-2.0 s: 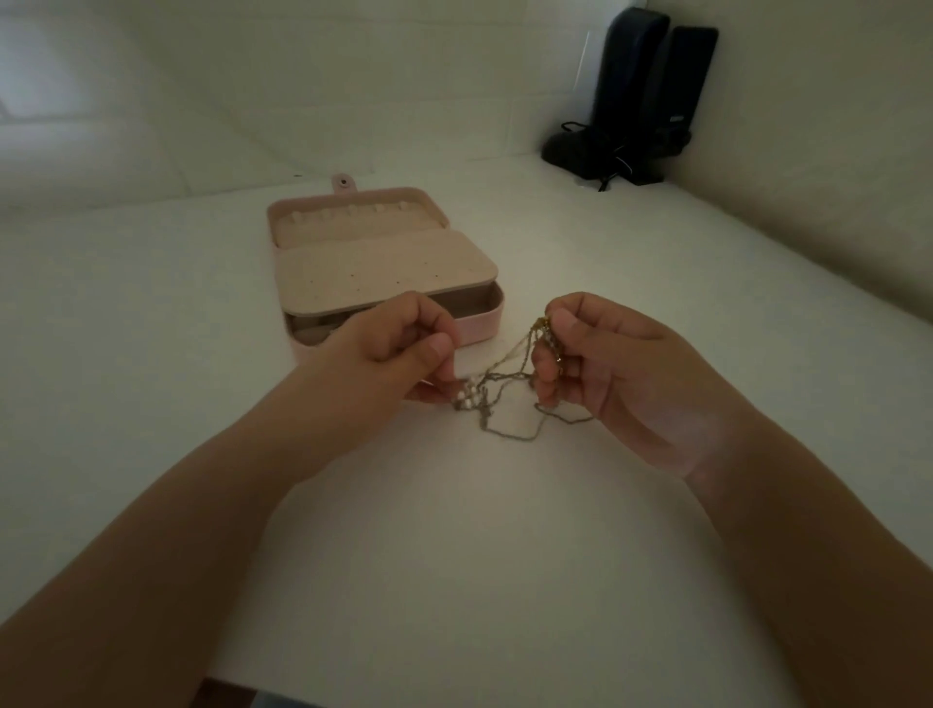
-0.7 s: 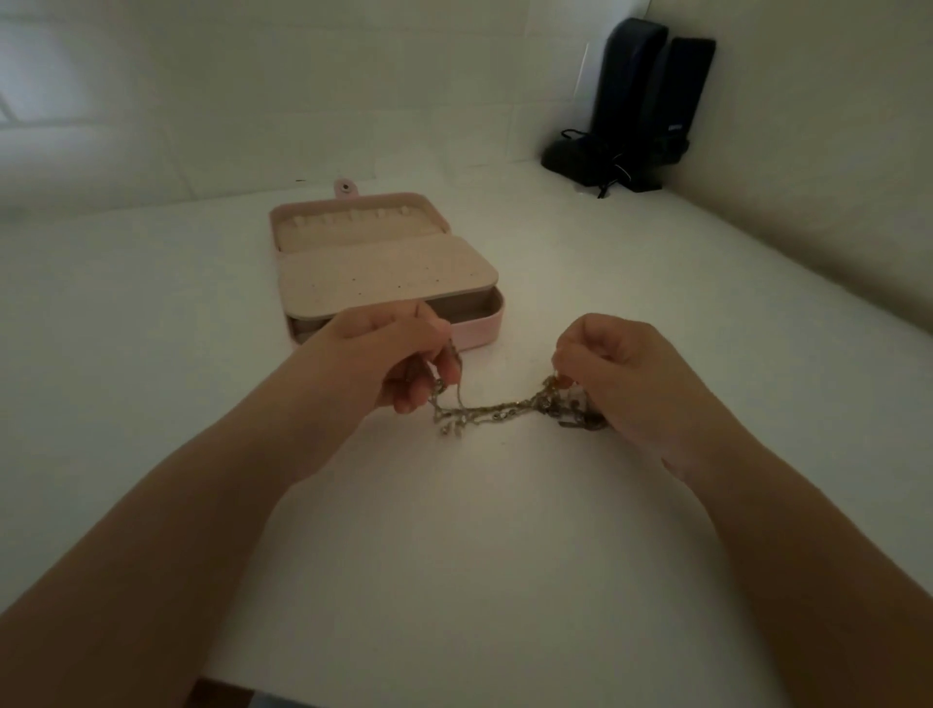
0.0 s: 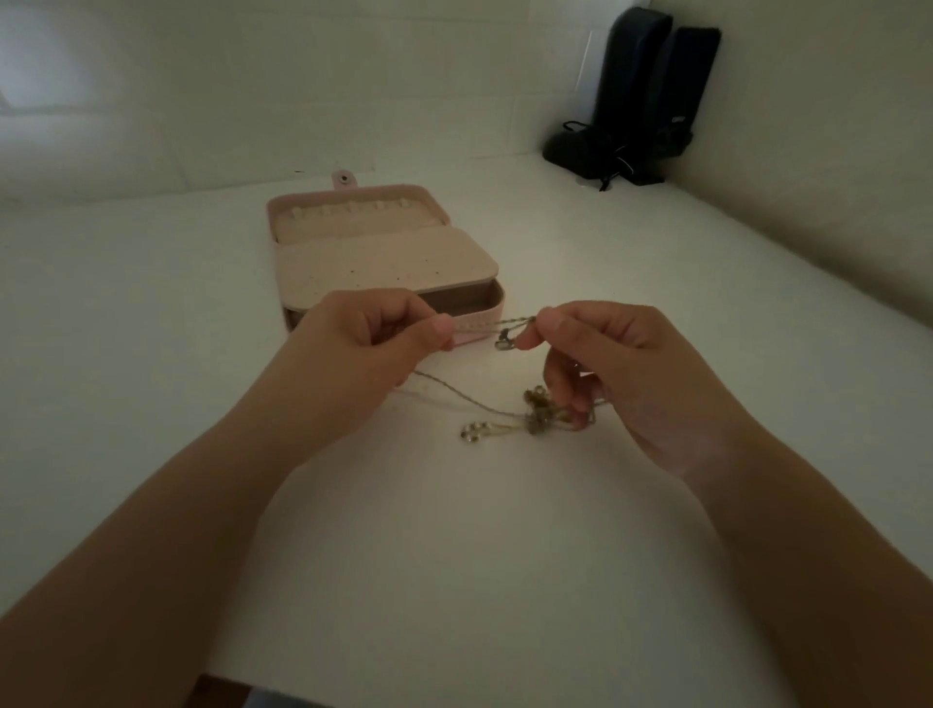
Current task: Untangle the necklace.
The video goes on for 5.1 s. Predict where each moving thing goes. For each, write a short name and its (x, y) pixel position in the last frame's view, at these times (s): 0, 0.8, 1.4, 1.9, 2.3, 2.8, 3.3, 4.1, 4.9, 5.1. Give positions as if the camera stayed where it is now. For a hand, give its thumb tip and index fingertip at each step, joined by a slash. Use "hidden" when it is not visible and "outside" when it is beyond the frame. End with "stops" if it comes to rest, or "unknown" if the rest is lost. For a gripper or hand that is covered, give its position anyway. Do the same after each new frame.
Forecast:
tangled bunch of gold and silver necklaces: (534, 413) (543, 419) (518, 422) (542, 440) (545, 450) (565, 456) (562, 446) (569, 446) (586, 451) (542, 462)
thin silver necklace with ring pendant: hidden hidden hidden hidden hidden (519, 380) (490, 379) (567, 350) (569, 332) (579, 320)
left hand: (454, 319)/(453, 351) (516, 461)/(509, 429) (499, 463)/(490, 447) (473, 403)/(467, 407) (516, 466)/(514, 454) (499, 415)/(503, 409) (445, 304)/(447, 321) (466, 340)/(464, 357) (559, 411)/(594, 373) (516, 355)/(545, 371)
right hand: (532, 316)/(518, 351) (552, 329)/(521, 319) (524, 417)/(526, 391) (549, 418)/(559, 430) (557, 489)/(565, 487) (529, 413)/(527, 385) (536, 361)/(534, 371) (653, 253)/(658, 234) (610, 244)/(629, 223) (664, 229)/(693, 213)

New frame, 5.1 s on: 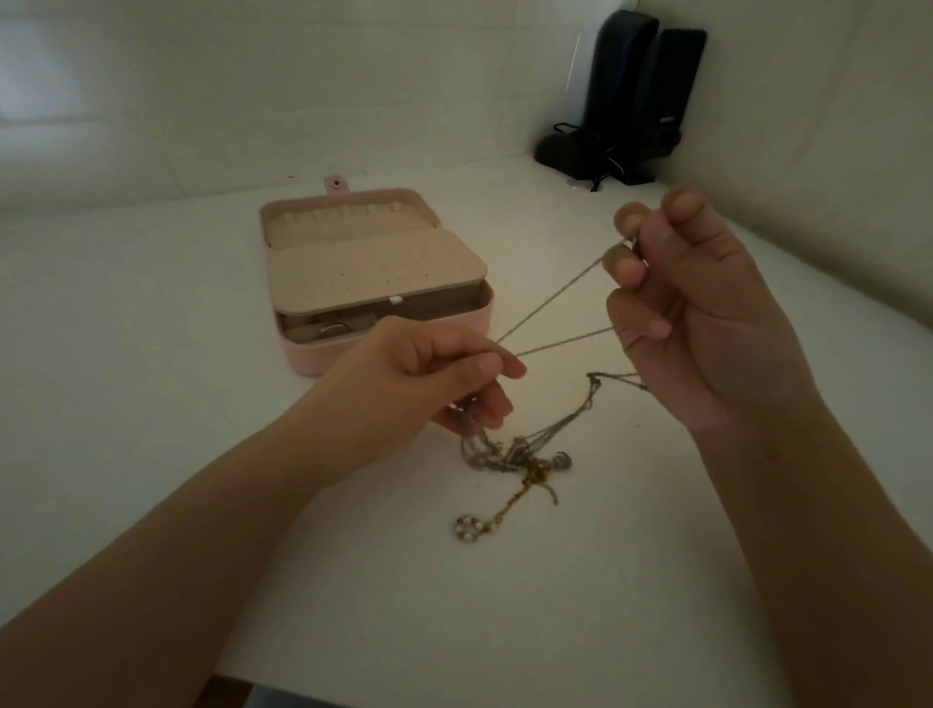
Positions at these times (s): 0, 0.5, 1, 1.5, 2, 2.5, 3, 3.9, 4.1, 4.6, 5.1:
tangled bunch of gold and silver necklaces: (528, 458) (517, 435) (494, 429) (495, 429) (495, 429) (499, 429) (492, 425) (467, 398) (463, 401) (442, 406) (436, 387)
thin silver necklace with ring pendant: (561, 318) (569, 311) (562, 317) (566, 321) (582, 334) (595, 347) (580, 337) hidden hidden hidden hidden
left hand: (502, 354)/(530, 369) (412, 303)/(427, 328) (460, 356)/(433, 348) (459, 363)/(439, 342) (481, 343)/(488, 372) (467, 418)/(504, 412) (439, 329)/(444, 340) (461, 301)/(466, 308) (442, 287)/(451, 304) (388, 259)/(400, 274) (408, 269)/(422, 255)
right hand: (641, 228)/(667, 212) (683, 224)/(726, 210) (695, 235)/(728, 221) (682, 235)/(686, 228) (715, 218)/(730, 209) (717, 216)/(739, 206) (727, 220)/(752, 208) (479, 323)/(450, 340) (473, 355)/(470, 362) (505, 368)/(503, 377) (423, 416)/(429, 416)

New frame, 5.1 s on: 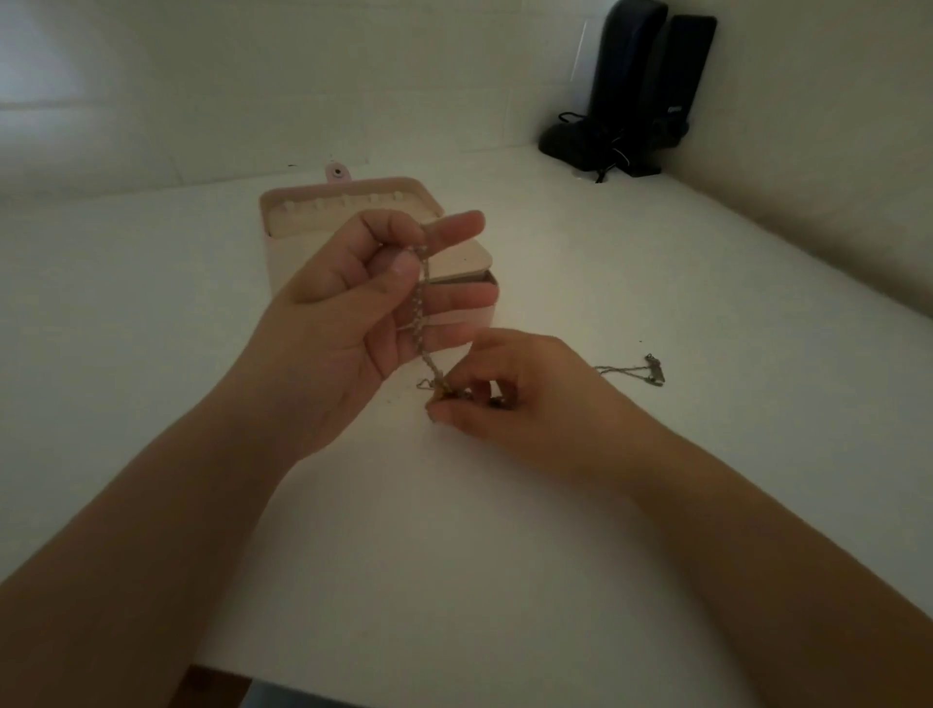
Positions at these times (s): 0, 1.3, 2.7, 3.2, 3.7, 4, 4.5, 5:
tangled bunch of gold and silver necklaces: (440, 380) (485, 440) (432, 461) (432, 461) (432, 461) (432, 461) (432, 461) (447, 445)
thin silver necklace with ring pendant: hidden (610, 336) (533, 339) (526, 304) (515, 331) (502, 339) (518, 337) (511, 342)
left hand: (412, 257)/(427, 243) (496, 386)/(524, 384) (447, 341)/(471, 368) (425, 288)/(435, 290) (450, 371)/(466, 346) (409, 392)/(429, 364) (462, 381)/(485, 375) (500, 429)/(488, 417)
right hand: (427, 409)/(433, 409) (818, 162)/(843, 114) (619, 274)/(588, 287) (629, 316)/(602, 341) (622, 298)/(609, 280) (598, 319)/(572, 300) (584, 311)/(572, 303) (462, 455)/(462, 423)

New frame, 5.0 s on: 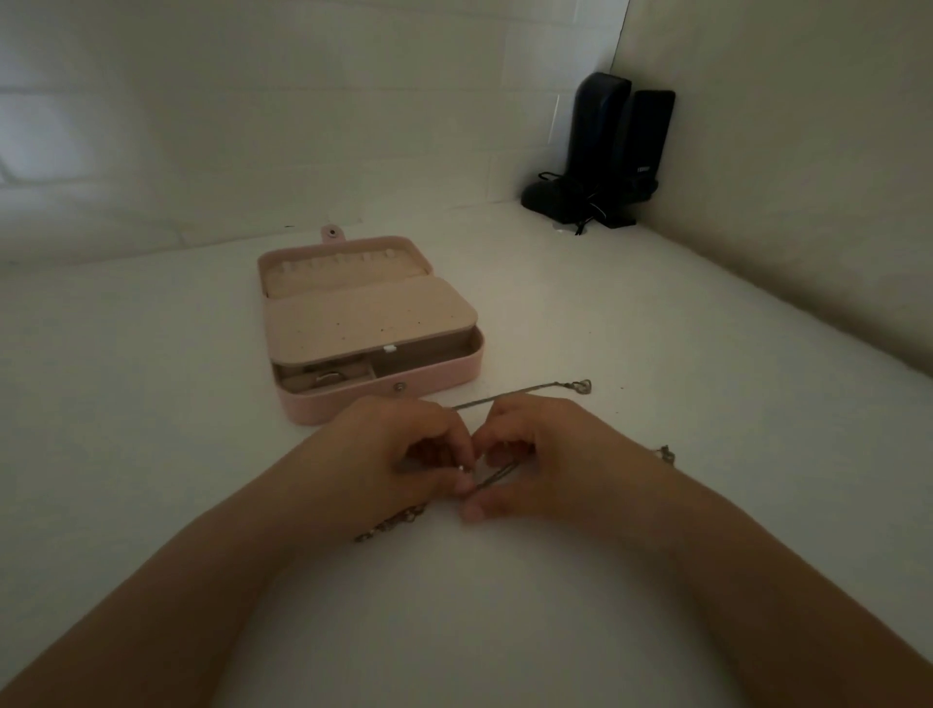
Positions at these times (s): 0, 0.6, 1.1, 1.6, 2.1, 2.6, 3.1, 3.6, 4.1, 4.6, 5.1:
tangled bunch of gold and silver necklaces: (437, 499) (424, 489) (430, 493) (509, 475) (501, 480) (478, 490) (462, 483) (462, 484) (461, 486) (464, 474) (469, 472)
left hand: (488, 482)/(477, 470) (470, 439)/(491, 407) (496, 447)/(487, 386) (507, 488)/(490, 483) (487, 451)/(497, 432) (510, 484)/(511, 462) (487, 437)/(484, 437) (489, 426)/(480, 430) (468, 423)/(469, 410) (432, 409)/(445, 387) (470, 436)/(495, 411)
right hand: (452, 509)/(452, 475) (448, 454)/(447, 460) (483, 427)/(463, 426) (569, 342)/(552, 368) (537, 363)/(514, 385) (542, 350)/(519, 370) (482, 455)/(485, 426) (478, 436)/(480, 440) (482, 447)/(475, 440) (491, 419)/(486, 436) (499, 401)/(480, 412)

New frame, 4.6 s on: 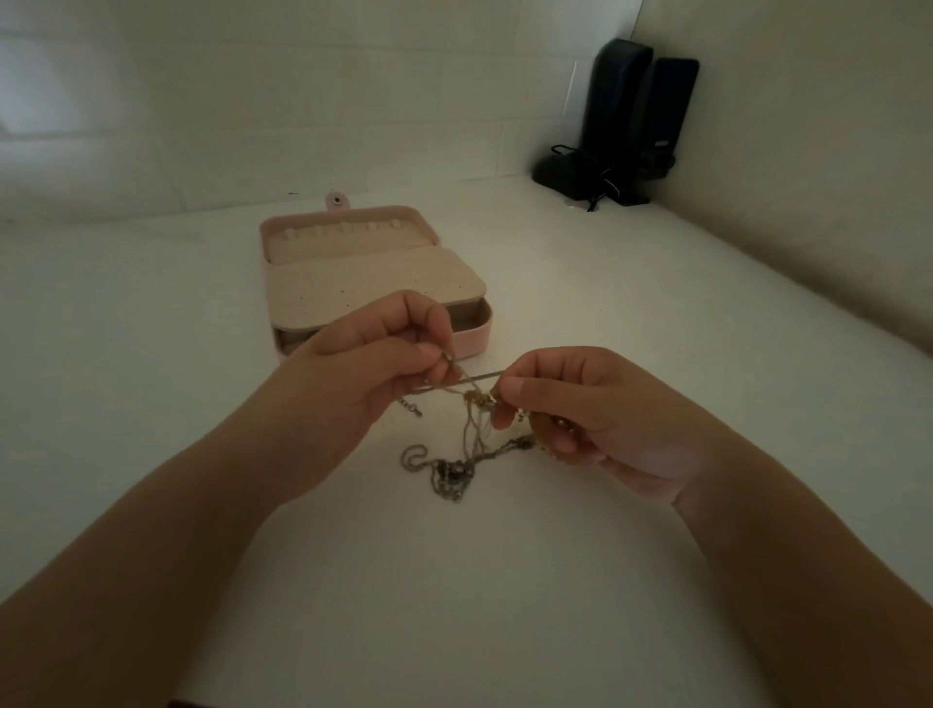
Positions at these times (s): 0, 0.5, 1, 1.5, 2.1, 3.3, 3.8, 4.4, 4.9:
tangled bunch of gold and silver necklaces: (469, 445) (475, 443) (467, 437) (468, 439) (463, 448) (481, 443) (480, 451) (464, 445) (454, 463)
left hand: (438, 377)/(453, 353) (476, 408)/(502, 383) (454, 386)/(455, 402) (470, 379)/(471, 402) (483, 392)/(481, 407) (446, 390)/(450, 387) (503, 425)/(504, 427) (476, 423)/(460, 417) (493, 450)/(521, 438)
right hand: (498, 391)/(493, 408) (508, 370)/(488, 380) (524, 359)/(494, 368) (491, 399)/(490, 404) (487, 428)/(476, 439) (514, 377)/(521, 412) (498, 380)/(496, 413) (494, 425)/(488, 438) (487, 392)/(476, 402)

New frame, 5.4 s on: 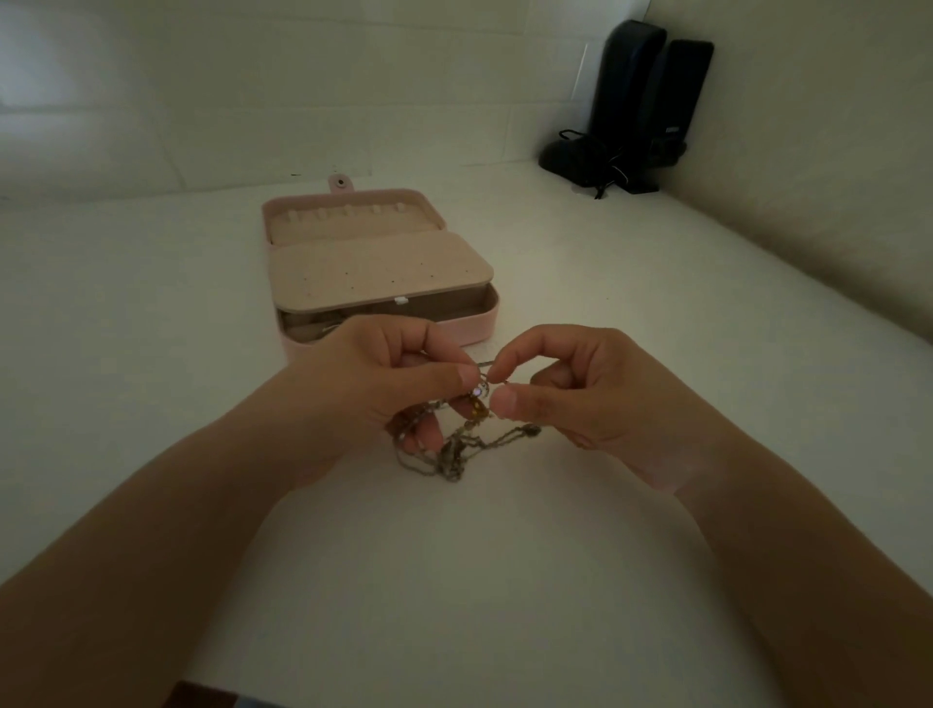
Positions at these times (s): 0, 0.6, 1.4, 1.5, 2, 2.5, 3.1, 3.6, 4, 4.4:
tangled bunch of gold and silver necklaces: (461, 435) (475, 437) (487, 438) (483, 444) (492, 436) (488, 415) (478, 410) (492, 425) (511, 406) (565, 419)
left hand: (484, 379)/(477, 386) (488, 380)/(490, 394) (513, 425)/(515, 403) (522, 424)/(517, 403) (521, 394)/(502, 370) (498, 384)/(490, 382) (476, 378)/(472, 376) (500, 420)/(500, 393) (460, 390)/(466, 381) (507, 432)/(521, 408)
right hand: (496, 403)/(485, 390) (509, 406)/(525, 414) (515, 380)/(523, 388) (515, 379)/(523, 394) (523, 375)/(538, 391) (533, 363)/(538, 375) (540, 354)/(542, 378) (563, 342)/(568, 365) (645, 324)/(649, 338) (649, 318)/(631, 342)

